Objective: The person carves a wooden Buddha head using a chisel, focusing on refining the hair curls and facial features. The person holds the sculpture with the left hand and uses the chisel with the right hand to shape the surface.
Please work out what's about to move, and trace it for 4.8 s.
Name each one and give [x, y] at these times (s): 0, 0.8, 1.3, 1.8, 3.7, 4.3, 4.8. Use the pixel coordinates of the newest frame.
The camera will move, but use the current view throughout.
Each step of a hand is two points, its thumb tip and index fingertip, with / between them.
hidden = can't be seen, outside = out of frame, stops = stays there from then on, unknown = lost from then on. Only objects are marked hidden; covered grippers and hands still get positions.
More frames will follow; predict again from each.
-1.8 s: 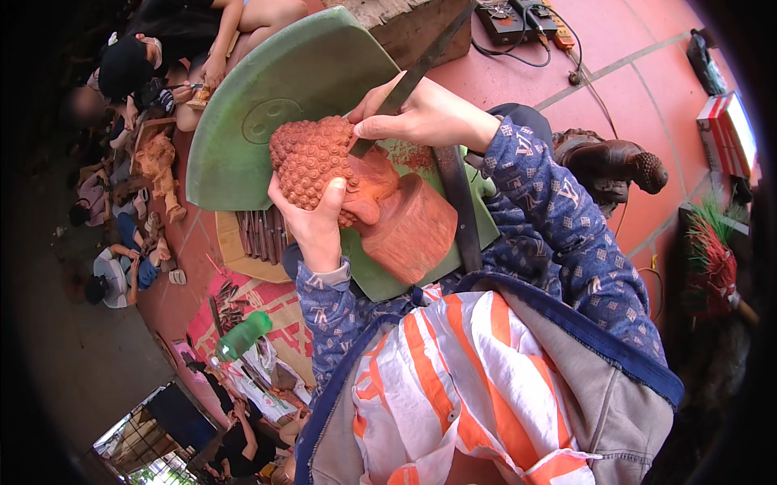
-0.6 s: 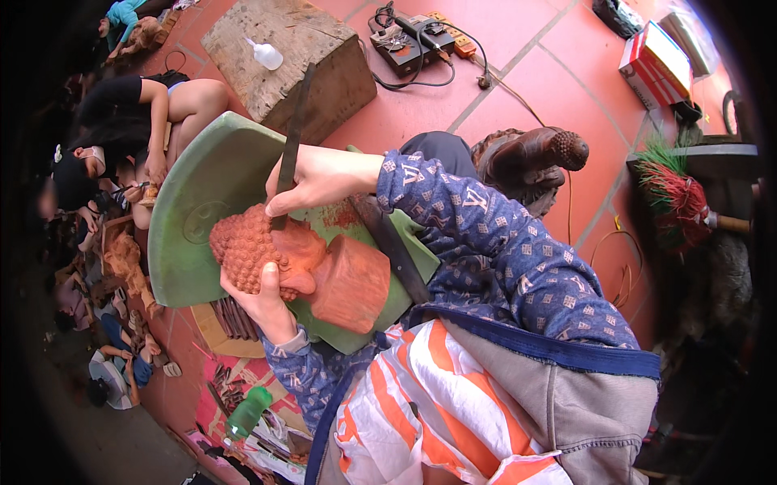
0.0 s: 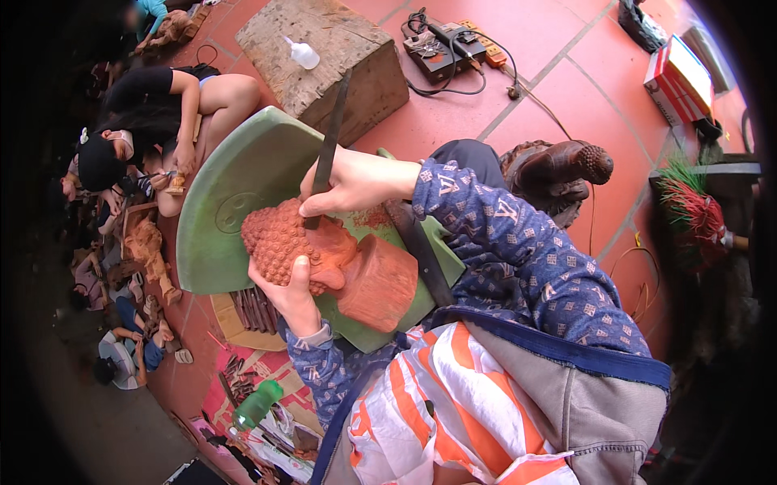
long flat metal chisel: [329, 148] [338, 165] [347, 178] [333, 181] [370, 168] [391, 198] [386, 185]
right hand: [304, 216]/[310, 211] [311, 230]/[316, 222] [314, 240]/[320, 229] [305, 238]/[311, 230] [321, 228]/[318, 218] [330, 238]/[333, 231] [331, 233]/[340, 230]

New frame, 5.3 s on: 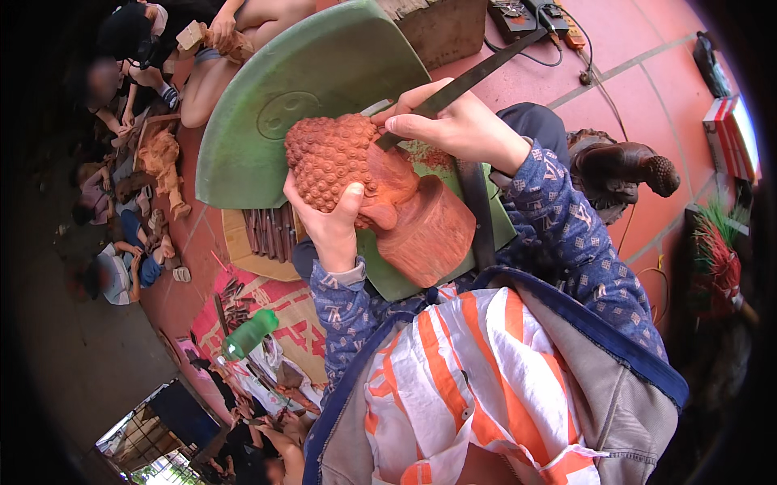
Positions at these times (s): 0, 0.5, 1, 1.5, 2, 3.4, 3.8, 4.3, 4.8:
long flat metal chisel: [459, 85] [452, 83] [499, 179] [483, 160] [485, 153] [484, 124] [478, 117] [478, 117] [479, 148]
left hand: [357, 184]/[299, 160] [358, 182]/[300, 158] [359, 170]/[300, 155] [363, 168]/[300, 154] unknown
right hand: [392, 139]/[396, 137] [387, 132]/[391, 128] [416, 182]/[424, 170] [395, 184]/[395, 167] [399, 182]/[402, 164] [403, 165]/[407, 153] [402, 165]/[406, 154] [399, 162]/[404, 155] [399, 189]/[405, 171]

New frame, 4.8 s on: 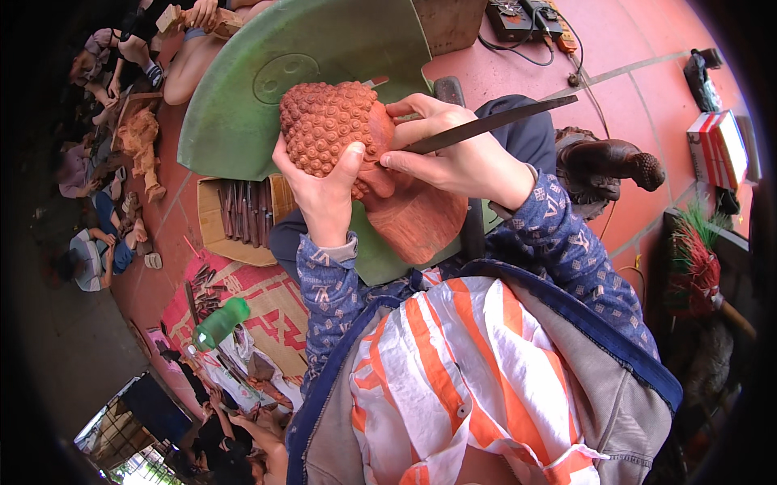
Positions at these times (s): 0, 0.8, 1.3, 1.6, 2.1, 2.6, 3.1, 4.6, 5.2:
long flat metal chisel: [477, 126] [485, 130] [486, 136] [486, 106] [485, 127] [492, 110] [482, 102] [496, 174] [502, 176]
left hand: [359, 142]/[291, 124] [358, 143]/[290, 124] [360, 142]/[292, 123] [360, 142]/[292, 123] [360, 144]/[291, 124] [360, 144]/[291, 124] [361, 144]/[291, 124] [322, 144]/[287, 102] [383, 181]/[350, 82]
right hand: [393, 163]/[399, 146] [400, 153]/[404, 143] [398, 152]/[403, 139] [404, 136]/[401, 127] [399, 139]/[401, 131] [403, 127]/[401, 123] [401, 122]/[400, 120] [433, 157]/[430, 146] [433, 162]/[428, 145]

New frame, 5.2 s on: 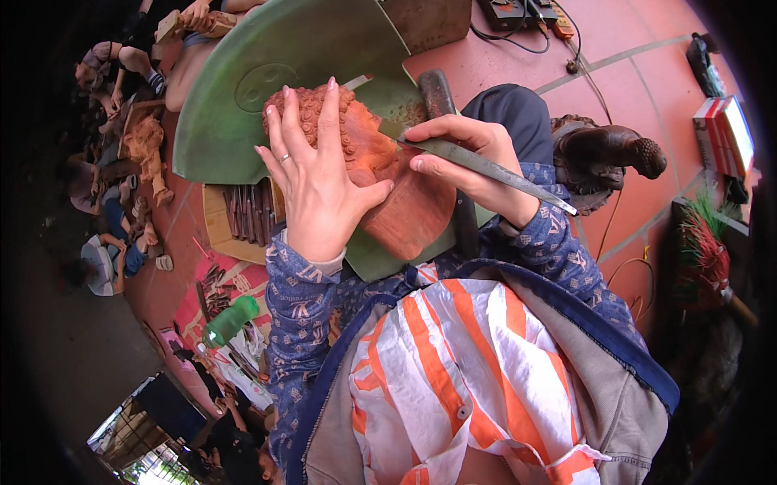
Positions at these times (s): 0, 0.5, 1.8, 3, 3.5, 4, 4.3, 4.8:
long flat metal chisel: [488, 169] [467, 131] [482, 159] [515, 140] [549, 158] [439, 152] [437, 147] [478, 160]
left hand: [372, 179]/[329, 85] [385, 182]/[274, 118] [391, 180]/[286, 120] [399, 180]/[284, 121] [541, 159]/[514, 108] [566, 182]/[529, 171] [569, 173]/[532, 163] [423, 215]/[296, 176]
right hand: [415, 158]/[411, 141] [389, 167]/[390, 155] [395, 185]/[393, 176] [431, 154]/[425, 140] [401, 153]/[397, 137] [392, 165]/[396, 136] [395, 168]/[392, 130] [393, 156]/[396, 149]

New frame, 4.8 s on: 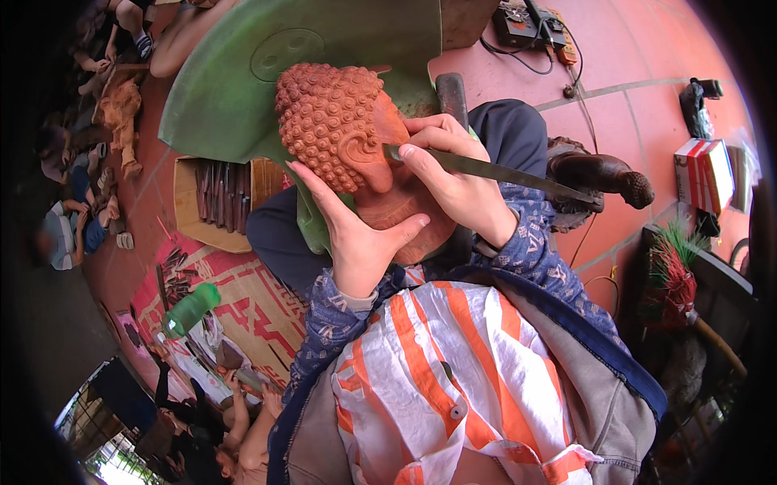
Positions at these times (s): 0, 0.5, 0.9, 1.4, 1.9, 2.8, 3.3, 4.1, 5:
long flat metal chisel: [490, 171] [492, 156] [493, 148] [504, 132] [489, 142] [502, 124] [487, 127] [481, 161] [485, 197]
right hand: [406, 153]/[407, 146] [410, 147]/[409, 140] [414, 139]/[413, 134] [422, 132]/[416, 135] [412, 137]/[412, 136] [420, 129]/[414, 133] [406, 131]/[403, 134] [420, 140]/[423, 133] [427, 163]/[434, 162]

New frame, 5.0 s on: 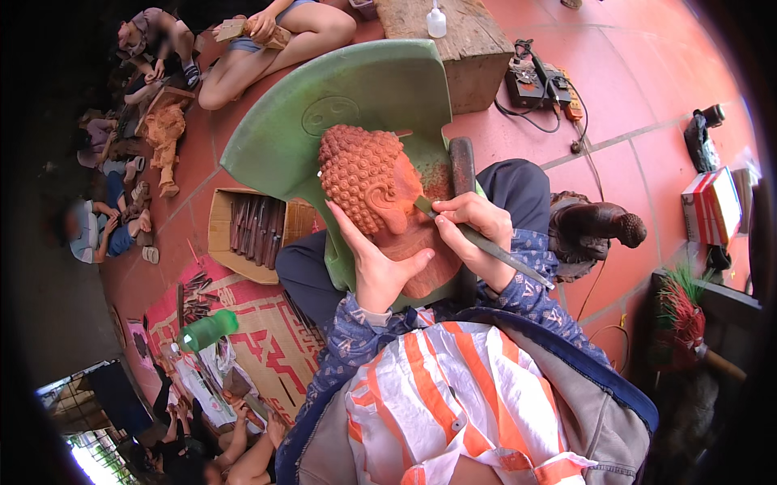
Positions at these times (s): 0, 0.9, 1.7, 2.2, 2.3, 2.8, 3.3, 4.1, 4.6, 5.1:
long flat metal chisel: [484, 244] [485, 253] [487, 240] [481, 221] [488, 250] [494, 229] [482, 217] [486, 226] [497, 232] [499, 192]
right hand: [437, 215]/[442, 215] [436, 226]/[441, 225] [431, 213]/[437, 210] [432, 199]/[439, 200] [441, 219]/[446, 219] [440, 202]/[446, 203] [437, 200]/[442, 201] [439, 205]/[447, 209] [447, 211]/[453, 211] [466, 179]/[465, 185]

